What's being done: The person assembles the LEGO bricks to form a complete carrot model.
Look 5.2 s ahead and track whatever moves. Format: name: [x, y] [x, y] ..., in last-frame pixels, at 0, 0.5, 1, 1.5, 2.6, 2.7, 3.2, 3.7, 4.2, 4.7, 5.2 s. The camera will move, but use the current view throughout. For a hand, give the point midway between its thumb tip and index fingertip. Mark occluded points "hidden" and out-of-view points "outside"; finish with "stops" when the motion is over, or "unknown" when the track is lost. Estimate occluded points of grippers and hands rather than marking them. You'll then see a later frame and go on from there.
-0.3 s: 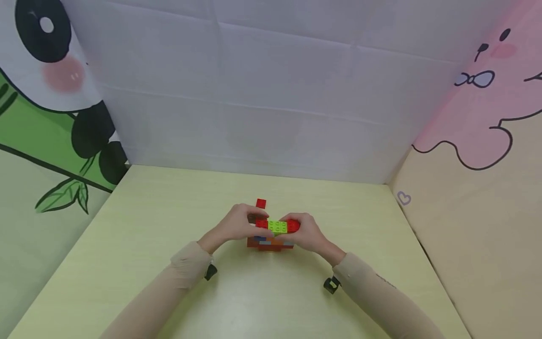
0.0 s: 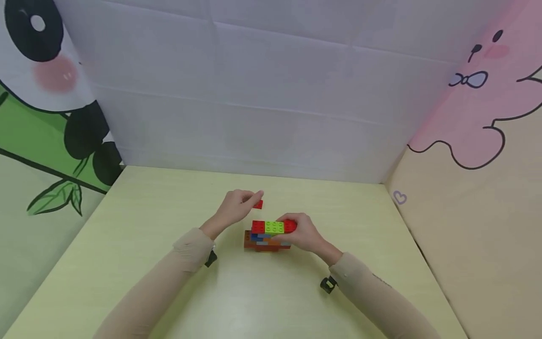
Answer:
small red LEGO brick: [258, 204] [257, 203] [258, 207] [248, 205] [250, 220] stops
left hand: [256, 199] [252, 202] [252, 208] [244, 207] [247, 222] [248, 223] [249, 223] [250, 223] [250, 223] [250, 225] [253, 227]

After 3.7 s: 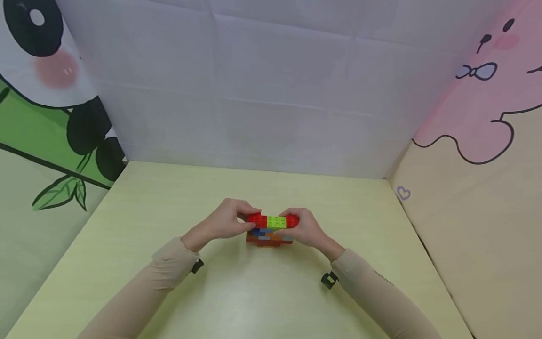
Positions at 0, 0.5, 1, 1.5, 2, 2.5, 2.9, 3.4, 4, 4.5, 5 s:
small red LEGO brick: [254, 218] [254, 219] [255, 218] [255, 218] [254, 219] [253, 220] [253, 218] [253, 219] [253, 200] [253, 192] [252, 193]
multicolored LEGO model: [271, 232] [271, 231] [272, 232] [271, 231] [272, 231] [272, 232] [271, 231] [271, 230] [269, 220] [268, 212] [267, 213]
left hand: [252, 219] [252, 219] [252, 221] [255, 223] [256, 227] [254, 230] [252, 230] [250, 231] [246, 218] [246, 210] [246, 208]
right hand: [268, 226] [268, 226] [268, 226] [269, 226] [269, 224] [272, 231] [274, 232] [273, 232] [273, 218] [273, 210] [272, 210]

